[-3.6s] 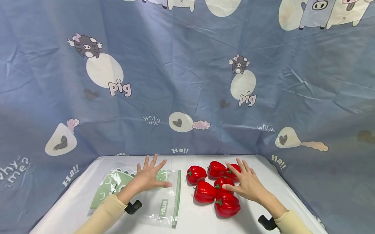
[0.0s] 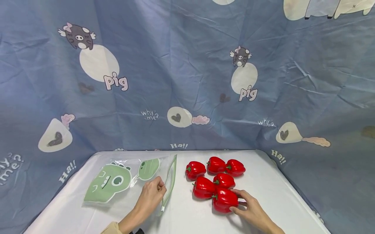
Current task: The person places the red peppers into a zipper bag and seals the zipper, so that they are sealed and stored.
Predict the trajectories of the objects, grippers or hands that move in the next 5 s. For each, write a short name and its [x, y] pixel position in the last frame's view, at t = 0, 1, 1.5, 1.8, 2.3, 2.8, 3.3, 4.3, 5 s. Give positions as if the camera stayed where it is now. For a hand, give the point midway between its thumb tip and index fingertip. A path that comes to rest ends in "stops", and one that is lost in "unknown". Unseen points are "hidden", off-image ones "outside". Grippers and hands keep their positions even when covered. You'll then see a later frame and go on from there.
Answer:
red bell pepper: [225, 201] [220, 191] [213, 186] [209, 184] [202, 182] [188, 183] [181, 185] [172, 196] [167, 197]
right hand: [226, 199] [220, 189] [213, 185] [210, 182] [203, 179] [189, 181] [182, 183] [173, 193] [166, 195]

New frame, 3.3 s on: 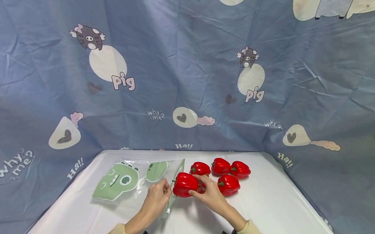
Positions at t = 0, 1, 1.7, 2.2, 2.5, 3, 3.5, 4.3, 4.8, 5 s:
clear zipper bag with green dinosaur print: [140, 185] [139, 185] [136, 188] [135, 191] stops
red bell pepper: [186, 185] [177, 196] [172, 197] [164, 195] stops
right hand: [187, 183] [178, 193] [171, 195] [168, 196] [171, 194] [178, 192] [191, 188] [218, 177] [229, 173] [231, 173]

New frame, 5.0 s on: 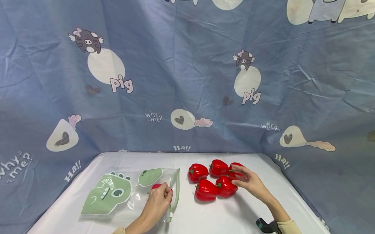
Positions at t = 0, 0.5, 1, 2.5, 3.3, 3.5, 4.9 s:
red bell pepper: [226, 187] [226, 187] [226, 187] [226, 186] [230, 184] [230, 184] [223, 177]
right hand: [228, 174] [230, 177] [229, 180] [228, 185] [231, 182] [231, 182] [225, 175]

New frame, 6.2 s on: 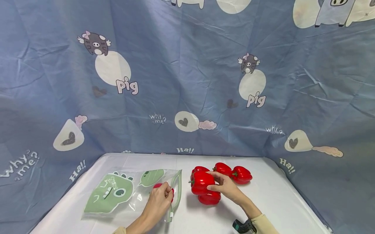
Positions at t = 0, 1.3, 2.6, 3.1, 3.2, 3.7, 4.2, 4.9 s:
red bell pepper: [203, 183] [185, 190] [175, 197] [170, 197] [170, 197] [167, 198] [166, 198] [164, 197]
right hand: [203, 180] [184, 186] [174, 193] [169, 196] [169, 196] [167, 198] [169, 197] [178, 192]

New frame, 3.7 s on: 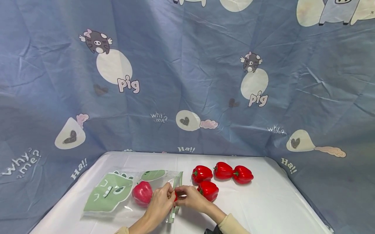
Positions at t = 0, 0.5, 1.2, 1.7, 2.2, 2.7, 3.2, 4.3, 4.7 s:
right hand: [168, 197] [170, 196] [179, 191] [189, 189] [199, 187] [210, 183] [211, 183] [206, 189] [206, 189]

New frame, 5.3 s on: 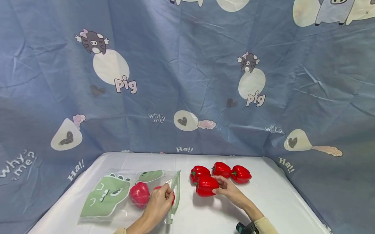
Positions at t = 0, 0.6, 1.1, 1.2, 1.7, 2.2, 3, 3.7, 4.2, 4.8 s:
red bell pepper: [207, 186] [202, 187] [192, 190] [191, 191] [185, 195] [184, 197] [177, 201] [171, 203] hidden hidden
right hand: [208, 183] [204, 184] [193, 187] [191, 188] [186, 191] [183, 193] [174, 198] [170, 201] [170, 200] [175, 196]

